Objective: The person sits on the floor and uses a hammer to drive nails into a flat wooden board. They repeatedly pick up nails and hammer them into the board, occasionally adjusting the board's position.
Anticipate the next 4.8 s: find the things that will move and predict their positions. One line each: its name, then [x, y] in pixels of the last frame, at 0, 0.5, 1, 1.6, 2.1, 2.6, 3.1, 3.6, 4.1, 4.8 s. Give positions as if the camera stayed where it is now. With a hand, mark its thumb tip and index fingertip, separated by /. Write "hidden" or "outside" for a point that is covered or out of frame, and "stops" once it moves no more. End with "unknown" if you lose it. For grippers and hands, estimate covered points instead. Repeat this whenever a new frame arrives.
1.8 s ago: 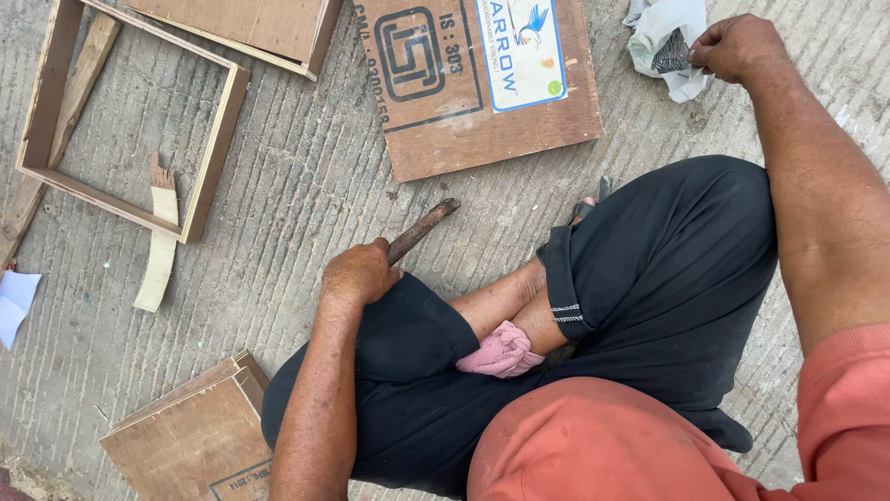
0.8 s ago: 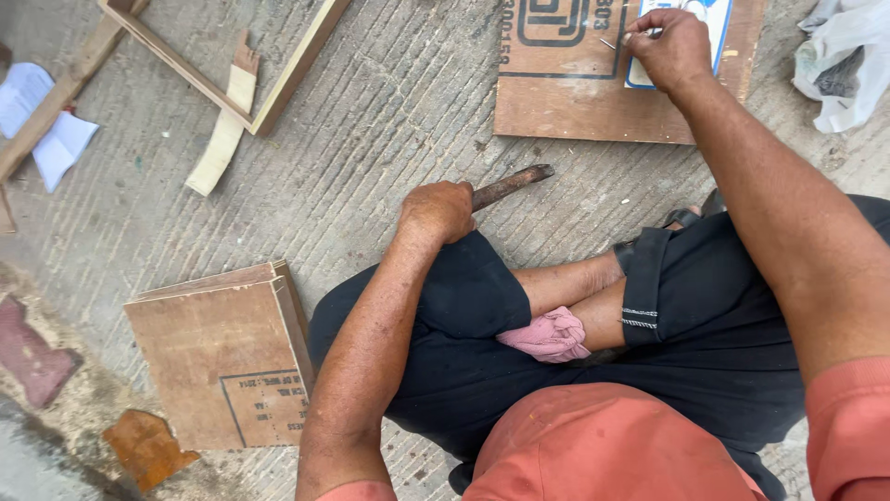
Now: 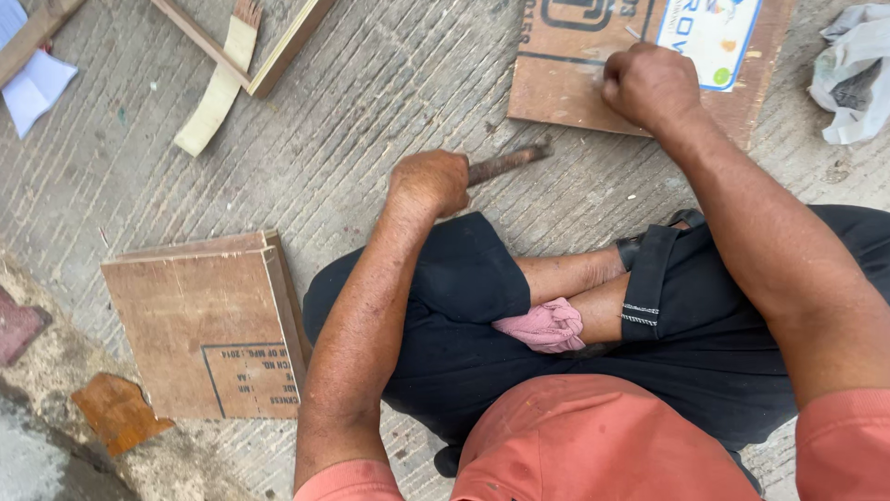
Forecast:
wooden-handled hammer: [494, 167] [479, 132] [478, 112] [474, 116] [476, 117] [477, 118] [479, 120] [483, 117] [466, 147] [475, 155]
small steel nail: hidden [590, 80] [591, 85] [555, 99] [547, 110] [546, 112] [541, 113] [532, 120] [527, 131] [528, 133]
left hand: [456, 201]/[455, 183] [433, 172]/[435, 161] [433, 159]/[431, 142] [438, 163]/[427, 139] [440, 164]/[427, 141] [440, 166]/[428, 142] [450, 171]/[433, 145] [451, 175]/[431, 149] [442, 188]/[428, 173] [452, 191]/[438, 178]
right hand: [616, 74]/[616, 73] [604, 83]/[617, 87] [597, 79]/[598, 84] [559, 100]/[557, 88] [551, 110]/[550, 104] [553, 111]/[551, 104] [545, 115]/[546, 108] [538, 120]/[537, 114] [531, 131]/[531, 96] [532, 136]/[533, 97]

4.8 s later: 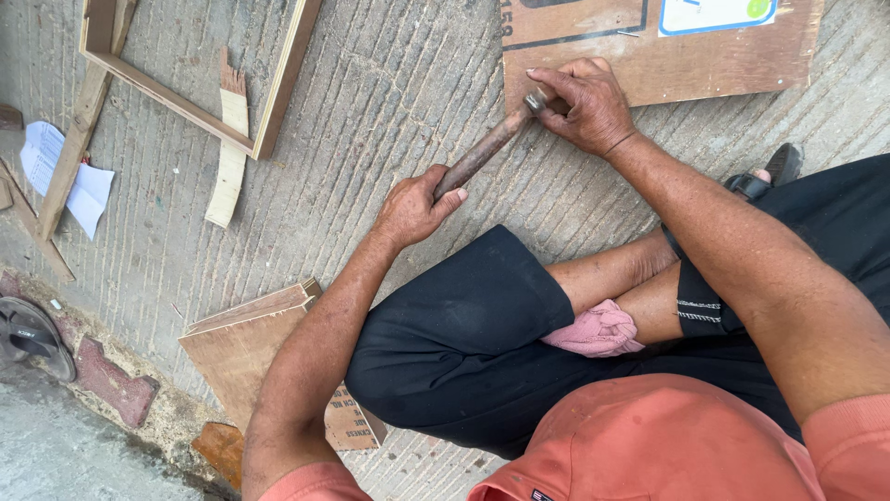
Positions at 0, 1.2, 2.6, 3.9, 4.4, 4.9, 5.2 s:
wooden-handled hammer: [483, 152] [477, 138] [471, 140] [484, 157] [480, 159] [447, 137] [428, 142]
left hand: [466, 196]/[451, 183] [458, 196]/[450, 186] [455, 194]/[439, 183] [464, 195]/[442, 185] [462, 191]/[442, 178] [429, 174]/[404, 171] [413, 179]/[389, 179]
right hand: [541, 112]/[531, 73] [568, 84]/[541, 58] [568, 85]/[540, 60] [567, 85]/[538, 58] [566, 86]/[540, 58] [560, 87]/[548, 60] [614, 36]/[618, 17]

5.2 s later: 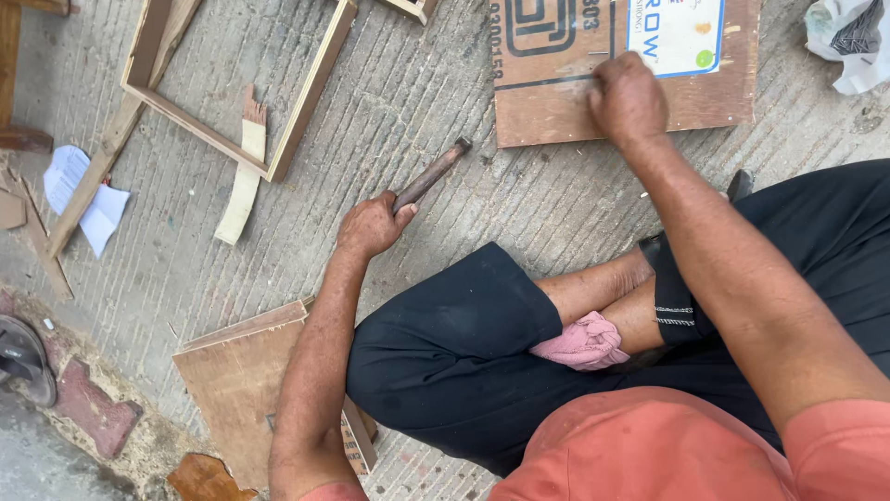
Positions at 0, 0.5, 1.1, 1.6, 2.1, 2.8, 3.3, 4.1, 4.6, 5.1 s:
wooden-handled hammer: [428, 177] [431, 178] [438, 176] [445, 178] [445, 179] [444, 182] [443, 177] [443, 167] [455, 164] [483, 93]
small steel nail: [605, 78] [610, 65] [576, 93] [549, 115] [521, 108] [509, 128] stops
left hand: [414, 209]/[391, 210] [420, 208]/[396, 209] [427, 207]/[408, 204] [437, 209]/[419, 203] [435, 211]/[415, 206] [433, 215]/[413, 210] [435, 211]/[417, 209] [436, 202]/[421, 205] [446, 201]/[436, 207] [509, 161]/[506, 136]
right hand: [593, 90]/[596, 75] [622, 63]/[626, 51] [616, 70]/[620, 73] [572, 107]/[564, 98] [536, 103]/[534, 99] [525, 126]/[524, 120] [521, 132]/[520, 126] [516, 129]/[518, 124] [517, 130]/[511, 110] [518, 137]/[523, 127]

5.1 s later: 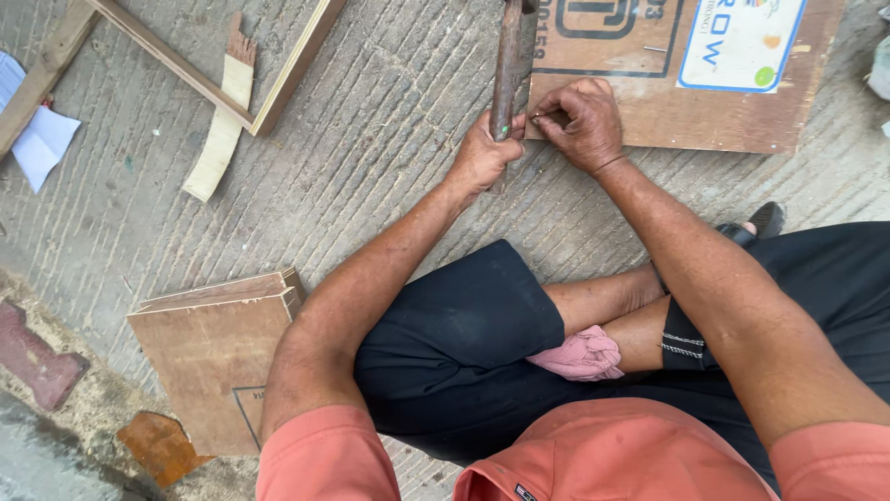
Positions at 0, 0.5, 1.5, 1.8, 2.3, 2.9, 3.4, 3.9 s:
wooden-handled hammer: [506, 63] [507, 64] [481, 162] stops
left hand: [522, 144]/[522, 115] [510, 150]/[511, 116] [464, 210]/[450, 199] [461, 210]/[448, 198] [462, 209]/[449, 198] [459, 208]/[449, 192] [459, 205]/[445, 197] [458, 201]/[444, 183]
right hand: [537, 120]/[545, 109] [534, 120]/[541, 110] [536, 124]/[544, 96] [535, 124]/[544, 96] [534, 123]/[543, 99] [572, 115]/[557, 77] stops

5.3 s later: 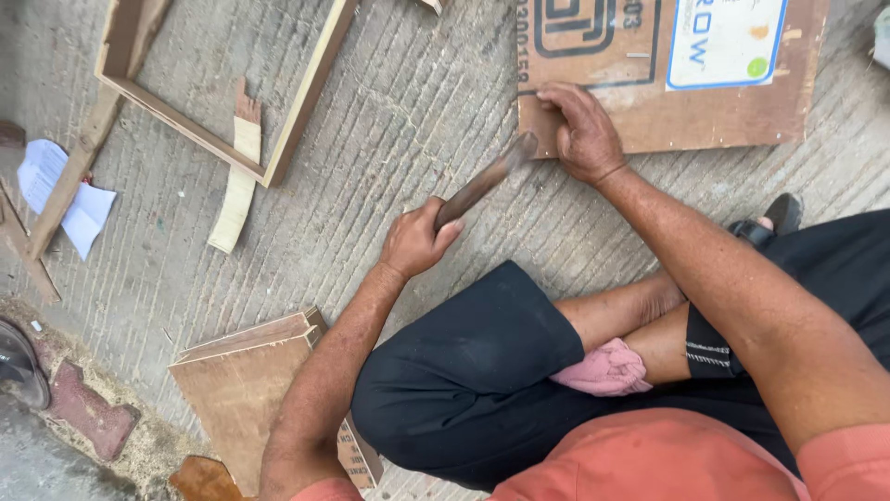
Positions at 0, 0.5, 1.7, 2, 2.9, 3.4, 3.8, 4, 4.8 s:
wooden-handled hammer: [480, 185] [455, 157] [450, 182] [453, 182] [455, 181] [461, 177] [466, 175] stops
small steel nail: hidden hidden hidden hidden hidden hidden hidden outside [610, 65]
left hand: [461, 224]/[444, 211] [442, 202]/[421, 200] [440, 215]/[425, 209] [433, 207]/[429, 206] [436, 211]/[427, 206] [438, 207]/[439, 206] [445, 210]/[441, 207] [446, 208]/[443, 206] [451, 194]/[451, 194]
right hand: [575, 127]/[544, 95] [555, 124]/[541, 84] [842, 38]/[855, 20] [863, 29]/[875, 8] [672, 27]/[671, 13] [683, 2]/outside outside outside [618, 67]/[619, 55]

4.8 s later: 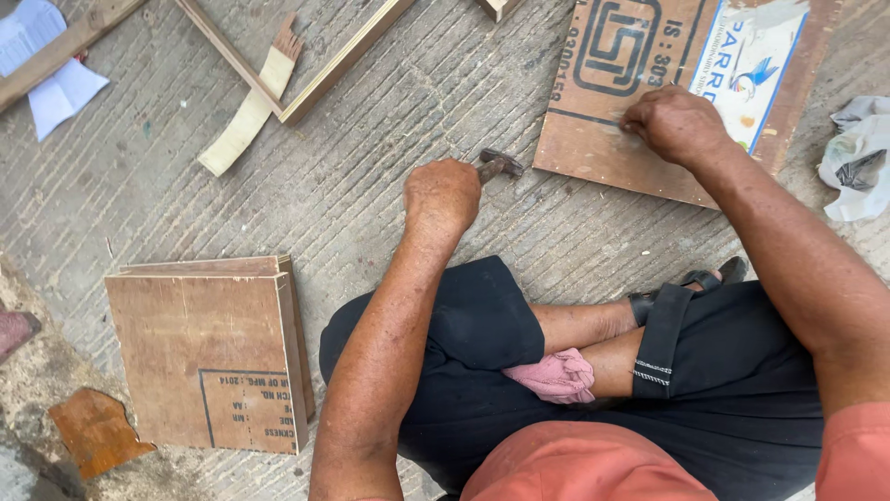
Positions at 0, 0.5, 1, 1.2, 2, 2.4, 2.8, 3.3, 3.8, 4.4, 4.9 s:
wooden-handled hammer: [483, 174] [475, 176] [474, 177] [476, 176] [488, 173] [490, 171] [515, 92] [520, 79] [525, 76] [483, 148] [496, 153]
small steel nail: [622, 127] [610, 128] [609, 124] [596, 119] [567, 106] [570, 104] [558, 107] [547, 117] stops
left hand: [460, 190]/[458, 190] [449, 197]/[448, 194] [444, 197]/[442, 195] [446, 195]/[447, 191] [472, 186]/[470, 187] [470, 187]/[464, 186] [517, 146]/[506, 133] [534, 137]/[530, 116] [533, 132]/[527, 115] [468, 195]/[447, 195] [477, 193]/[462, 197]
right hand: [628, 130]/[630, 121] [627, 129]/[617, 127] [613, 131]/[609, 125] [601, 119]/[596, 114] [571, 103]/[566, 99] [576, 101]/[582, 87] [561, 103]/[558, 99] [556, 114]/[554, 110] [554, 115]/[554, 115] [547, 120]/[549, 95] [550, 125]/[554, 96]

